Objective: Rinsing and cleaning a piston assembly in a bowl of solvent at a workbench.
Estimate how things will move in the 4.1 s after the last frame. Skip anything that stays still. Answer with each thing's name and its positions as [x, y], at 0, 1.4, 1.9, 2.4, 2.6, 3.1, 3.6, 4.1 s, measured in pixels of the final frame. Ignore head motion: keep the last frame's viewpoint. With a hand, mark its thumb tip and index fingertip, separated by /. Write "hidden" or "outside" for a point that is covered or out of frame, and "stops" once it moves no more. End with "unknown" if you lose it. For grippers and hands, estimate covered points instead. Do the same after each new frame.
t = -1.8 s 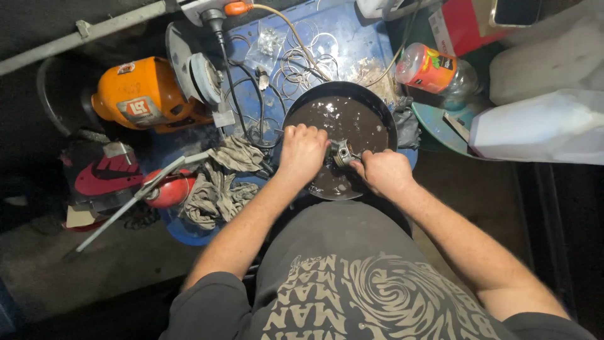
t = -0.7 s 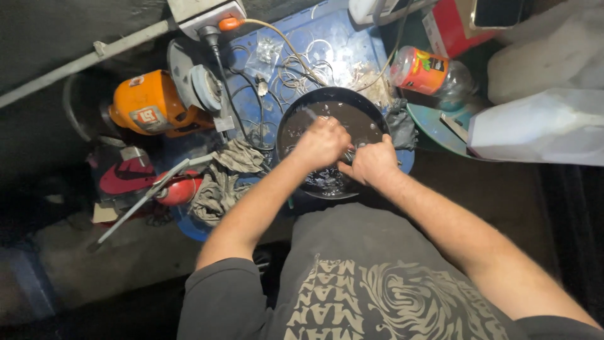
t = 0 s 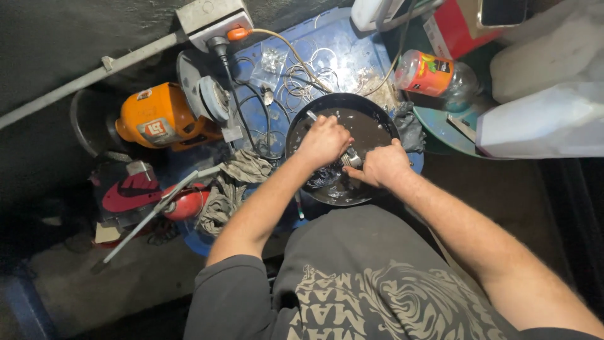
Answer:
metal piston with connecting rod: [352, 159] [349, 158] [352, 159] [353, 161] [353, 163] [353, 162] [345, 167] [364, 177]
left hand: [351, 142]/[341, 142] [341, 136]/[330, 135] [339, 158]/[340, 145] [340, 151]/[335, 149] [336, 154]/[331, 155] [336, 139]/[331, 142] [377, 84]/[371, 85] [294, 145]/[289, 145]
right hand: [343, 173]/[376, 168] [344, 177]/[375, 169] [343, 176]/[373, 169] [343, 176]/[370, 169] [343, 178]/[372, 170] [346, 176]/[377, 168] [336, 181]/[370, 174] [354, 194]/[384, 180]

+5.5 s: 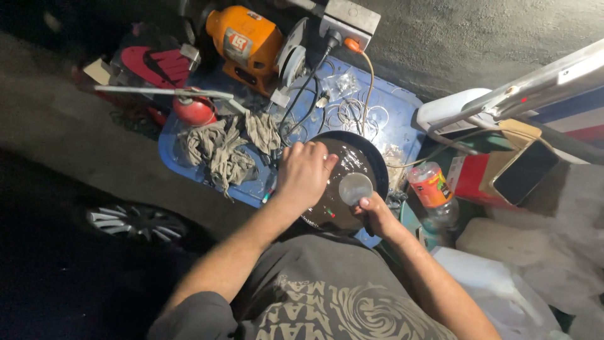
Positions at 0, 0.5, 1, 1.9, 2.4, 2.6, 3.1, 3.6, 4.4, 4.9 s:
metal piston with connecting rod: [356, 190] [350, 184] [347, 195] [339, 189] [343, 187] [344, 191] [338, 187] stops
small dark scrubber: hidden [335, 176] [336, 189] [333, 186] [333, 185] [333, 184] [333, 183] [331, 181] stops
left hand: [337, 158]/[322, 158] [355, 204]/[332, 169] [336, 211]/[337, 182] [327, 183]/[323, 184] [310, 176]/[308, 176] [323, 193]/[315, 194] [333, 177]/[322, 175] [337, 177]/[325, 178] [326, 168]/[319, 169] [326, 175]/[321, 174]
right hand: [360, 198]/[356, 212] [340, 213]/[349, 186] [341, 212]/[357, 199] [350, 202]/[354, 201] [340, 203]/[357, 205] [341, 206]/[358, 206] [350, 195]/[354, 193] [344, 196]/[354, 191] [334, 201]/[353, 190] [340, 196]/[353, 188]

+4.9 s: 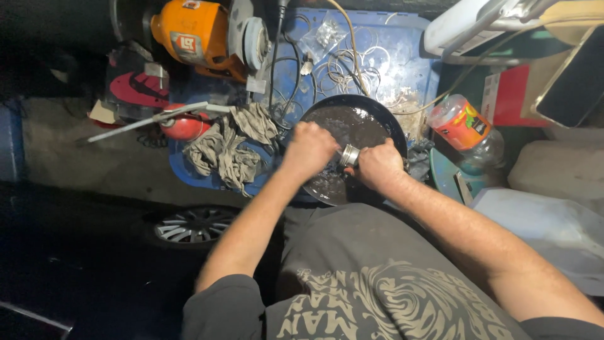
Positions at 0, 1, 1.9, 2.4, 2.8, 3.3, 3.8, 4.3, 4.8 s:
left hand: [336, 149]/[329, 149] [349, 150]/[341, 154] [338, 166]/[327, 172] [341, 167]/[336, 170] [344, 154]/[341, 159] [344, 171]/[335, 177] [346, 162]/[342, 165] [344, 158]/[340, 162] [316, 160]/[314, 164]

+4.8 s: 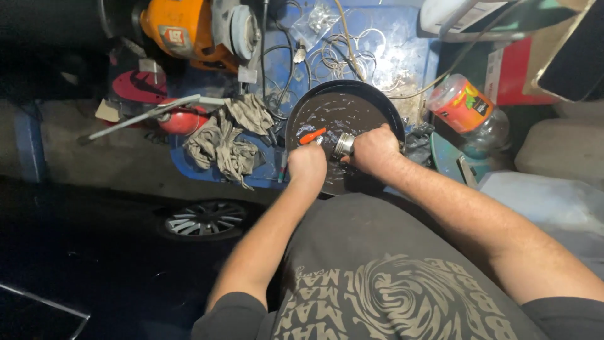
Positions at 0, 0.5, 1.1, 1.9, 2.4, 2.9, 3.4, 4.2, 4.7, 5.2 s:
metal piston with connecting rod: [344, 144] [345, 144] [345, 144] [344, 144] [346, 144] [345, 148] [337, 148] [333, 152] [349, 152] [352, 154]
left hand: [314, 150]/[313, 155] [336, 157]/[326, 161] [339, 157]/[334, 162] [332, 155]/[324, 161] [336, 146]/[328, 153] [322, 161]/[314, 170] [331, 155]/[321, 151] [315, 157]/[311, 159] [324, 155]/[316, 155] [340, 151]/[332, 155]
right hand: [346, 160]/[367, 151] [352, 154]/[366, 150] [359, 151]/[365, 150] [356, 151]/[364, 151] [350, 156]/[364, 149] [357, 161]/[365, 153] [356, 158]/[357, 148] [338, 165]/[358, 154] [356, 164]/[373, 148] [365, 160]/[372, 152]

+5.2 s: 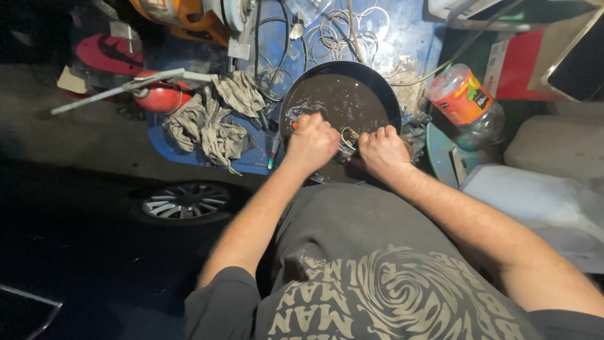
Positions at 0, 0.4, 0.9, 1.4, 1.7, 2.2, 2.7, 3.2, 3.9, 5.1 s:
metal piston with connecting rod: [349, 142] [353, 143] [356, 144] [352, 140] [348, 138] [350, 137] [351, 136] [355, 138] [350, 137] [366, 130]
small dark scrubber: hidden hidden hidden hidden [340, 137] [339, 135] hidden hidden hidden [341, 123]
left hand: [336, 138]/[328, 142] [346, 138]/[337, 142] [350, 137]/[342, 138] [340, 125]/[336, 128] [342, 122]/[328, 125] [340, 130]/[328, 131] [342, 132]/[331, 142] [350, 138]/[340, 145] [340, 128]/[330, 134] [345, 127]/[337, 130]
right hand: [362, 149]/[370, 141] [364, 150]/[372, 142] [368, 149]/[371, 143] [357, 159]/[372, 140] [353, 158]/[372, 139] [350, 158]/[374, 138] [347, 156]/[374, 137] [352, 153]/[372, 136] [346, 157]/[372, 136] [378, 157]/[388, 146]

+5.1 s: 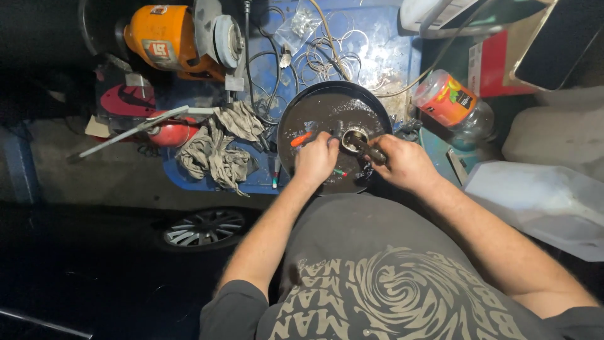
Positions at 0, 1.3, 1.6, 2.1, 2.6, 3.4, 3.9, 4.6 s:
metal piston with connecting rod: [356, 142] [357, 144] [356, 143] [357, 143] [361, 146] [354, 146] [344, 158] [348, 160]
small dark scrubber: [333, 138] [341, 164] [342, 159] hidden hidden hidden [325, 157] hidden
left hand: [336, 141]/[331, 144] [349, 156]/[347, 153] [349, 151]/[344, 151] [345, 153]/[344, 155] [354, 144]/[351, 146] [328, 164]/[332, 161] [328, 164]/[330, 147] [310, 163]/[316, 151]
right hand: [370, 165]/[378, 154] [361, 159]/[363, 159] [361, 159]/[363, 158] [359, 159]/[363, 159] [360, 158]/[364, 157] [364, 156]/[362, 155] [376, 157]/[372, 159] [343, 167]/[362, 153]

